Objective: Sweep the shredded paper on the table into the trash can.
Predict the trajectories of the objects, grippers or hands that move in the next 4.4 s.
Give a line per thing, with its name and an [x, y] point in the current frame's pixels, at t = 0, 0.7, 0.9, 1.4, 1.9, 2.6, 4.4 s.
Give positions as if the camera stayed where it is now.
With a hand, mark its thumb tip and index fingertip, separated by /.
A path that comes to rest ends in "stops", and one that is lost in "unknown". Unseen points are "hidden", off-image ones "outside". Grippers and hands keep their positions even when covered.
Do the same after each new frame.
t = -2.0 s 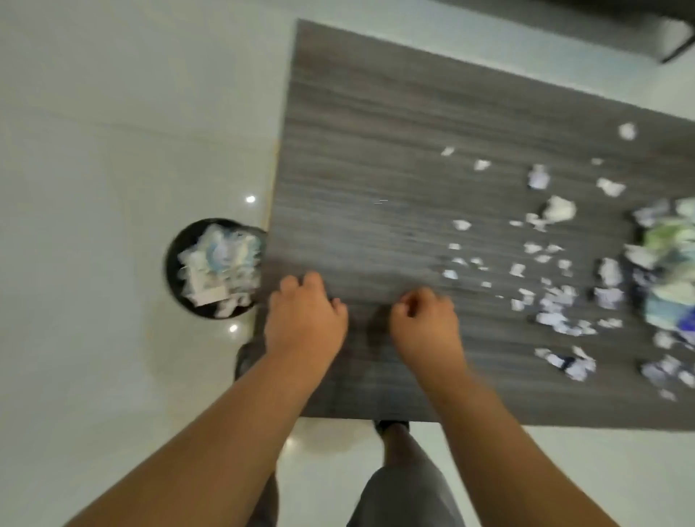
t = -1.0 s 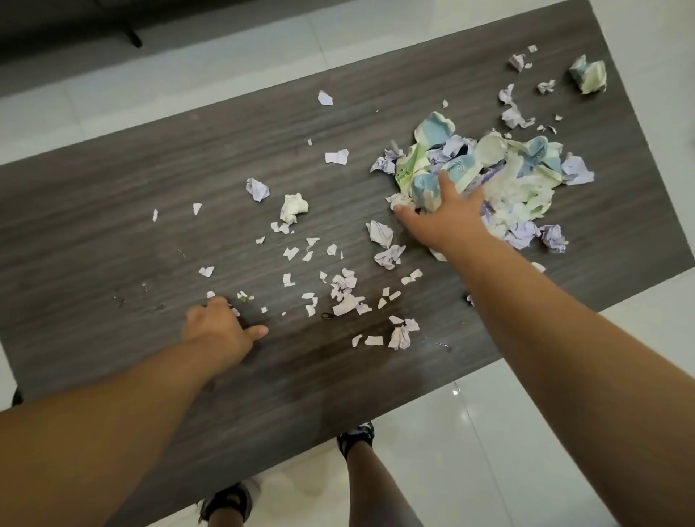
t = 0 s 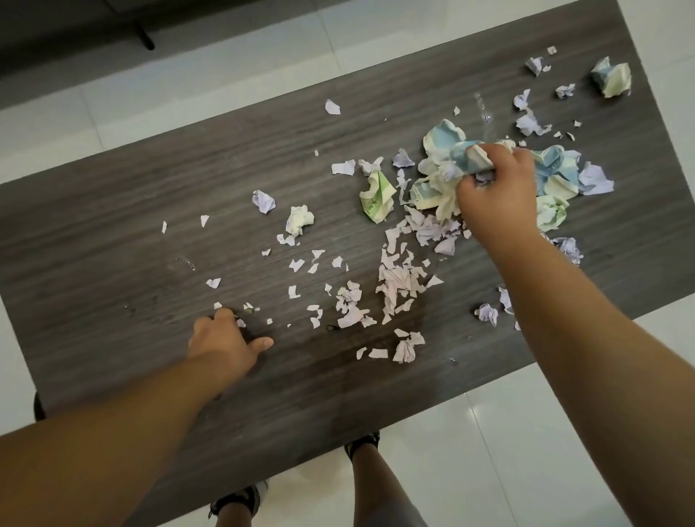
bunch of crumpled green and white paper: [456, 174] [412, 191] [396, 200] [370, 227] [323, 235] [92, 387] [78, 398]
left hand: [271, 340]/[233, 327] [271, 339]/[233, 326] [271, 340]/[235, 328] [273, 339]/[235, 326] [277, 339]/[237, 317] [37, 395]/[103, 363] [88, 391]/[87, 388]
right hand: [471, 180]/[471, 152] [361, 186]/[420, 168] [359, 205]/[394, 184] [332, 249]/[356, 216] [306, 252]/[311, 249] [76, 376]/[68, 359] unknown

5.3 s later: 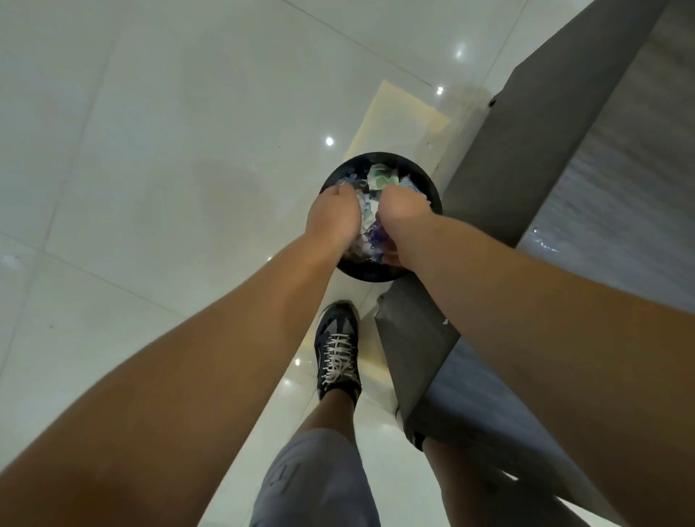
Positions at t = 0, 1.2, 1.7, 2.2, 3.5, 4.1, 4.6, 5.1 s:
bunch of crumpled green and white paper: [368, 212] [388, 225] stops
left hand: [340, 190]/[348, 197] outside outside outside outside outside outside outside
right hand: [396, 206]/[391, 214] outside outside outside outside outside outside outside

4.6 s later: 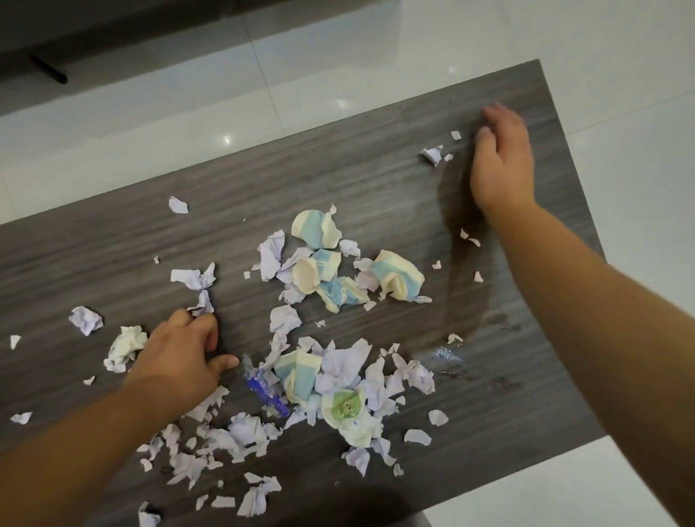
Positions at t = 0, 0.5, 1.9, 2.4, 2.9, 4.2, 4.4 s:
bunch of crumpled paper with blue wrapper: [299, 382] [299, 382] [254, 374] [247, 372] [138, 430] outside outside
left hand: [236, 359]/[208, 352] [241, 358]/[209, 352] outside [138, 525]/outside [76, 504]/[53, 510] outside/[10, 504] outside/[13, 503]
right hand: [483, 134]/[474, 123] [451, 230]/[437, 215] [349, 400]/[358, 371] [305, 338]/[310, 323] [117, 423]/[180, 316] [67, 387]/[69, 376] [6, 423]/[38, 409]

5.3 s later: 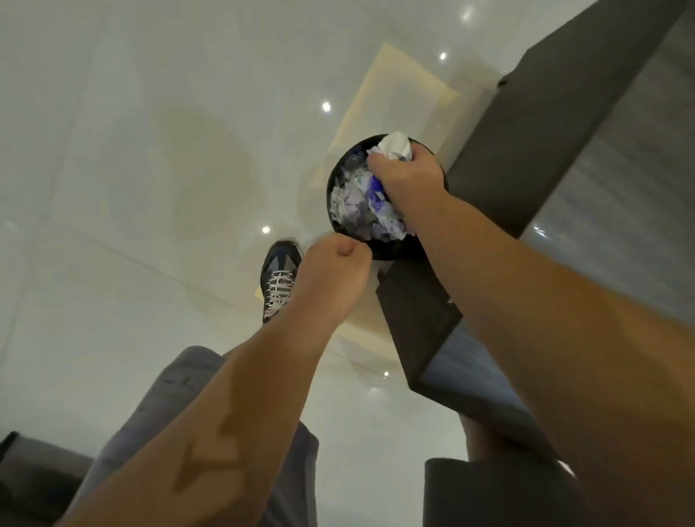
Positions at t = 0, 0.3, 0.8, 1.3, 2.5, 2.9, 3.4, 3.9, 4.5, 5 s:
bunch of crumpled paper with blue wrapper: [386, 187] [377, 194] [384, 225] stops
left hand: [359, 247]/[363, 261] [362, 220]/[369, 228] [370, 223]/[377, 221] [379, 224]/[388, 232] outside outside outside outside outside outside
right hand: [371, 154]/[378, 158] [348, 176]/[379, 163] [396, 192]/[394, 180] [406, 169]/[392, 173] [687, 496]/outside [690, 493]/outside [692, 498]/outside outside [675, 489]/[679, 497] [692, 483]/[694, 495]

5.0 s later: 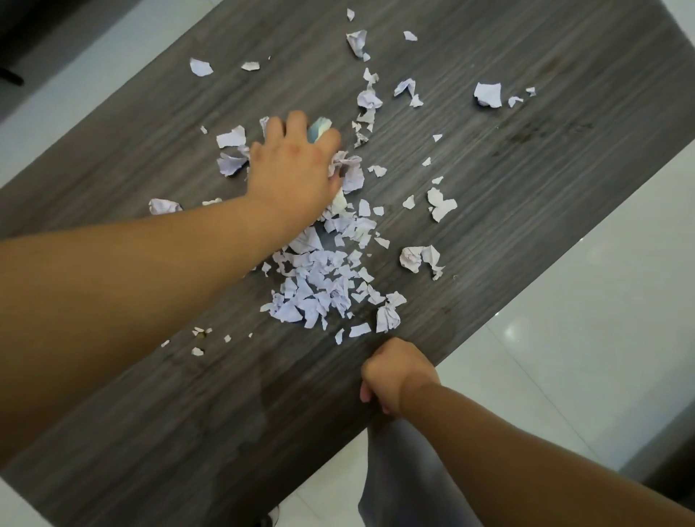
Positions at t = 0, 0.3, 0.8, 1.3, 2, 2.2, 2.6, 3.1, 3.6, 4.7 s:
bunch of crushed paper cups and scraps: [309, 152] [292, 187] [217, 239] [17, 451] [100, 467] [117, 453] [114, 452] [43, 509] [43, 509] hidden
left hand: [330, 171]/[321, 147] [305, 169]/[296, 146] [169, 213]/[157, 232] outside [70, 479]/[76, 479] [94, 462]/[90, 468] [99, 447]/[91, 458] [10, 512]/[26, 493] [91, 454]/[90, 438] [139, 337]/[122, 313]
right hand: [367, 373]/[366, 388] [372, 388]/[365, 401] [385, 389]/[384, 399] [224, 461]/[224, 475] [8, 441]/outside [14, 442]/outside [8, 445]/outside outside [214, 393]/[199, 409] [463, 195]/[461, 175]

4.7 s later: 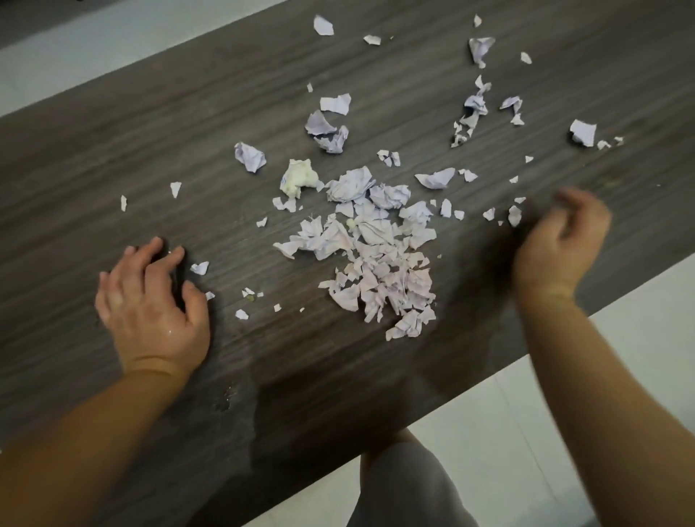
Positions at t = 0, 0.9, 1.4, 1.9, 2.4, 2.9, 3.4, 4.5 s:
pile of small shredded paper scraps: [375, 255] [375, 251] [381, 251] [381, 251] [381, 249] [381, 248] [381, 236] [381, 236]
left hand: [183, 284]/[170, 253] [265, 237]/[267, 209] [299, 210]/[302, 184] [301, 214]/[302, 186] [305, 213]/[304, 186] [294, 209]/[300, 202] [152, 213]/[189, 223] [172, 233]/[171, 201]
right hand: [555, 217]/[551, 199] [516, 186]/[498, 178] [507, 39]/[489, 35] outside [309, 76]/[293, 74] [232, 89]/[245, 93] [242, 268]/[230, 266] [464, 272]/[472, 248]

